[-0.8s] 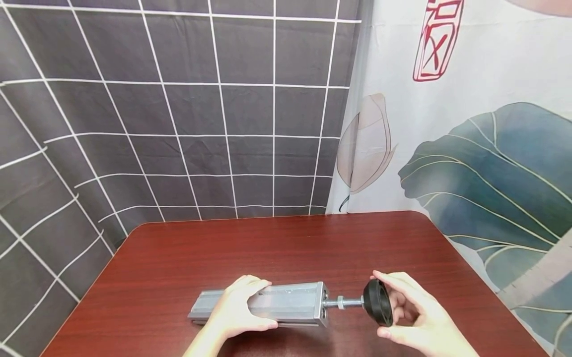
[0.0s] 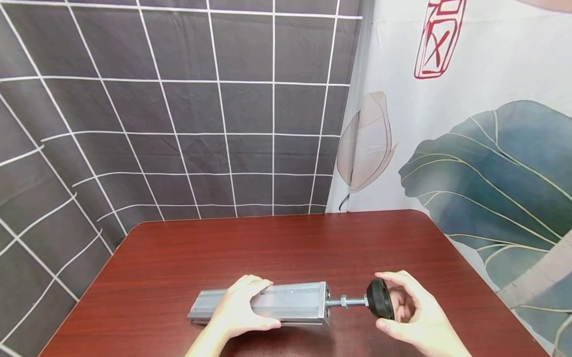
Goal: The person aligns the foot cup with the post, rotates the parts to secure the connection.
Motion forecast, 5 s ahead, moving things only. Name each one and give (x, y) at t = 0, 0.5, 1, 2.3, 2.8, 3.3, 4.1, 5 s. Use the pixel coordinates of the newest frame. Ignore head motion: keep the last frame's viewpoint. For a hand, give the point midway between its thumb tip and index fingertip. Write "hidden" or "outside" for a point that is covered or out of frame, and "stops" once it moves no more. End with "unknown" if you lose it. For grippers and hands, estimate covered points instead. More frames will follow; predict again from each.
black foot cup with threaded bolt: (376, 299) (379, 304) (374, 296) (366, 288) (364, 291) stops
right hand: (382, 298) (383, 303) (381, 297) (371, 289) (376, 292) (374, 290) (375, 295) (371, 291)

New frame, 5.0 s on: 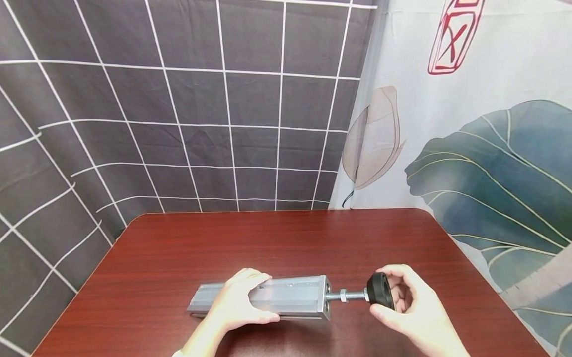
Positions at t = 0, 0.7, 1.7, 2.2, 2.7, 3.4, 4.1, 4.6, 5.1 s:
right hand: (379, 293) (383, 300) (390, 296) (384, 291) (390, 296) stops

